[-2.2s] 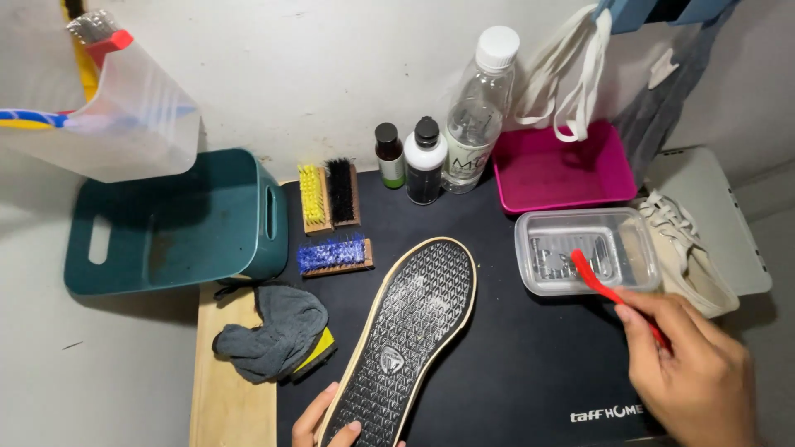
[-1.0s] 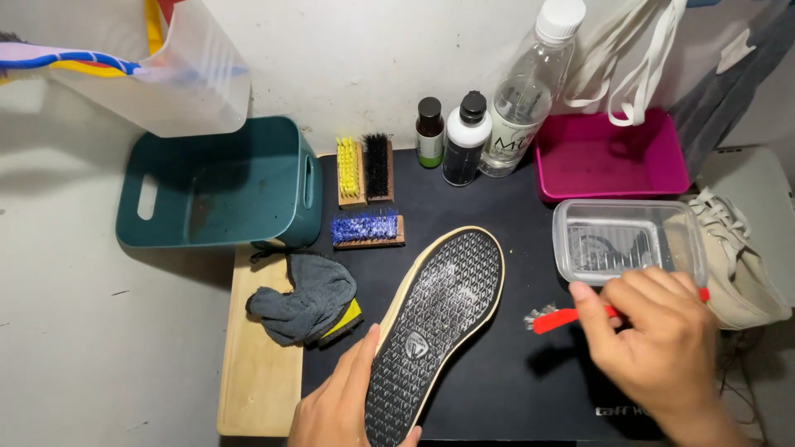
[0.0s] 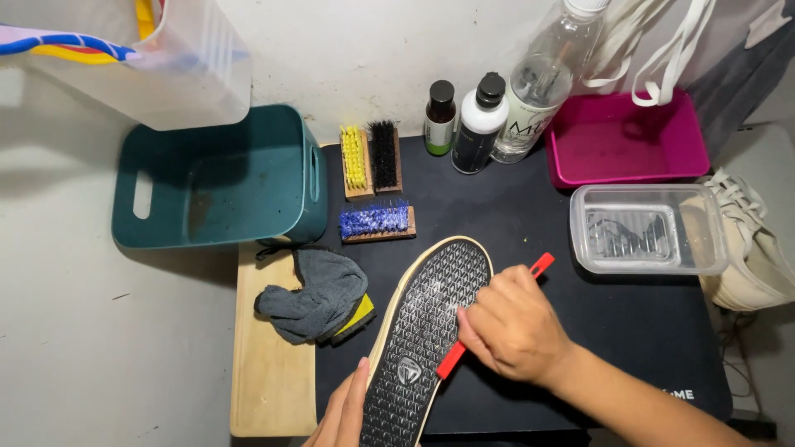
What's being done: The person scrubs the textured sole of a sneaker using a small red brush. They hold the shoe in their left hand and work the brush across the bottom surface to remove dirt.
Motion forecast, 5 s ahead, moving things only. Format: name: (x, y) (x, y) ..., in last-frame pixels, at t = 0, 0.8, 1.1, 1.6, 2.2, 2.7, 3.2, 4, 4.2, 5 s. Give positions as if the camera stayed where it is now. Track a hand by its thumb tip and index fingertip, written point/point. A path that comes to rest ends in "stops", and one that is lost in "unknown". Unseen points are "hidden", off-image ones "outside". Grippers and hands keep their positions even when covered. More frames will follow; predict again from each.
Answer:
small red brush: (496, 315) (541, 270) (520, 282) (506, 302) (532, 262) (485, 335) (524, 264) (488, 304) (506, 275) (464, 286)
left hand: (416, 436)/(372, 363) (396, 422)/(369, 366) (387, 417)/(370, 366) (391, 419)/(373, 365) (388, 414)/(373, 363) (387, 409)/(370, 368) (384, 410)/(372, 365) (376, 405)/(370, 367) (384, 409)/(375, 366) (386, 405)/(374, 369)
right hand: (456, 314)/(487, 332) (499, 260)/(534, 289) (477, 277)/(510, 296) (457, 296)/(495, 319) (490, 248)/(524, 279) (442, 333)/(479, 349) (486, 252)/(516, 277) (448, 294)/(479, 317) (463, 268)/(496, 288) (416, 283)/(455, 304)

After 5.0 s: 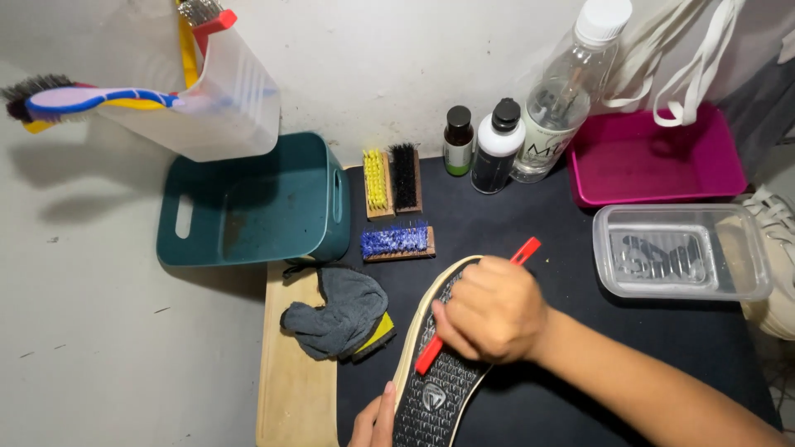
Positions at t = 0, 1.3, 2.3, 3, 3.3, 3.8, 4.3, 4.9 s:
sneaker with black textured sole: (439, 365) (437, 364) (438, 360) (438, 358) (440, 359) (441, 360) (443, 363) (416, 362)
small red brush: (478, 305) (488, 267) (504, 261) (512, 262) (512, 285) (509, 324) (532, 315) (580, 370)
left hand: (404, 421)/(393, 384) (411, 429)/(392, 383) (406, 425)/(388, 382) (411, 424)/(392, 382) (404, 422)/(392, 383) (415, 423)/(393, 384) (404, 428)/(397, 386) (371, 436)/(360, 353)
right hand: (430, 302)/(469, 323) (441, 260)/(475, 282) (461, 254)/(489, 273) (468, 251)/(497, 274) (466, 272)/(496, 297) (463, 307)/(495, 336) (490, 300)/(519, 327) (572, 366)/(551, 337)

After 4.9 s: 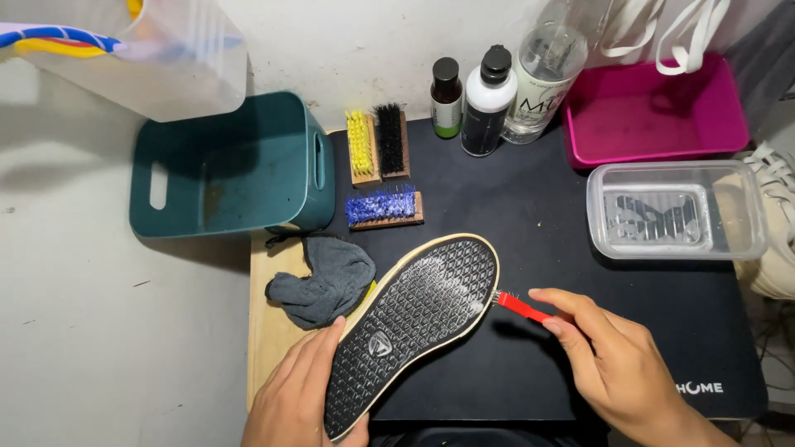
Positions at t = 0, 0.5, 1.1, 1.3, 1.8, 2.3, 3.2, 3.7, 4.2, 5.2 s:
sneaker with black textured sole: (400, 325) (391, 348) (387, 349) (389, 349) (391, 346) (391, 345) (390, 357) stops
small red brush: (565, 328) (476, 368) (491, 368) (535, 346) (518, 352) (502, 353) (505, 384) (511, 374) (505, 364) (498, 358)
left hand: (355, 399)/(341, 318) (356, 420)/(342, 332) (356, 415)/(335, 331) (357, 415)/(338, 331) (360, 411)/(343, 326) (360, 412)/(343, 325) (408, 400)/(383, 304) (410, 395)/(385, 303) stops
right hand: (557, 324)/(537, 295) (477, 386)/(430, 357) (490, 380)/(440, 362) (541, 342)/(481, 339) (513, 348)/(468, 351) (497, 358)/(451, 351) (496, 390)/(452, 371) (505, 381)/(458, 364) (497, 376)/(452, 355) (487, 378)/(444, 350)

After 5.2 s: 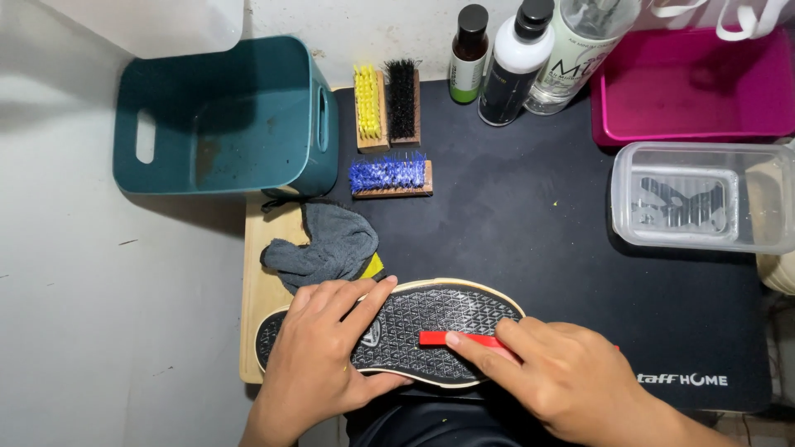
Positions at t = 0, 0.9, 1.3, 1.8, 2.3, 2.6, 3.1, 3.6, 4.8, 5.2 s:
small red brush: (513, 344) (520, 334) (572, 341) (571, 331) (564, 325) (559, 322) (570, 333) (575, 331) (563, 321) (603, 341)
right hand: (500, 363)/(456, 332) (520, 360)/(465, 321) (583, 373)/(514, 321) (591, 367)/(508, 309) (579, 360)/(507, 303) (572, 363)/(503, 305) (581, 368)/(518, 315) (585, 369)/(520, 310) (549, 349)/(503, 300) (616, 378)/(548, 316)

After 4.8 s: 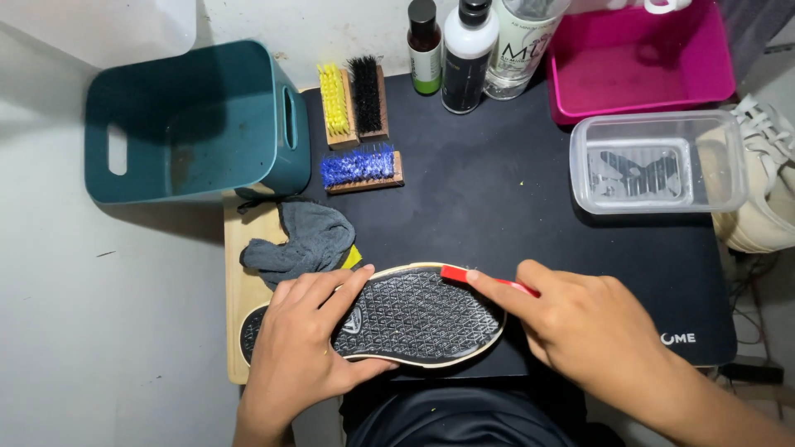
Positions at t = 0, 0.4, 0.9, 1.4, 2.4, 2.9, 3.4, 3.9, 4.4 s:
small red brush: (528, 291) (566, 306) (547, 306) (542, 319) (537, 340) (543, 349) (511, 351) (514, 344) (532, 331)
right hand: (518, 319)/(471, 276) (581, 340)/(514, 287) (553, 338)/(495, 287) (549, 347)/(493, 300) (539, 358)/(485, 324) (546, 360)/(497, 338) (498, 364)/(459, 351) (506, 354)/(461, 342) (531, 339)/(482, 336)

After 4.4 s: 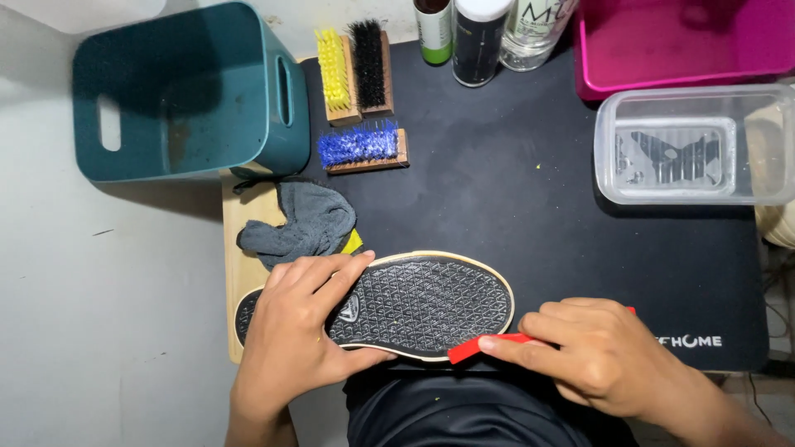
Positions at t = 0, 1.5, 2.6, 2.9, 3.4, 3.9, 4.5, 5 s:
small red brush: (539, 335) (505, 324) (538, 324) (536, 321) (558, 314) (572, 324) (601, 344) (584, 351)
left hand: (400, 353)/(372, 255) (398, 342)/(367, 260) (396, 344)/(368, 269) (396, 344)/(368, 270) (397, 344)/(369, 270) (398, 347)/(367, 272) (406, 352)/(376, 263) (406, 354)/(375, 266)
right hand: (538, 343)/(483, 338) (498, 334)/(455, 309) (551, 339)/(493, 304) (551, 329)/(493, 300) (577, 324)/(513, 294) (586, 336)/(525, 299) (610, 350)/(555, 323) (603, 368)/(540, 325)

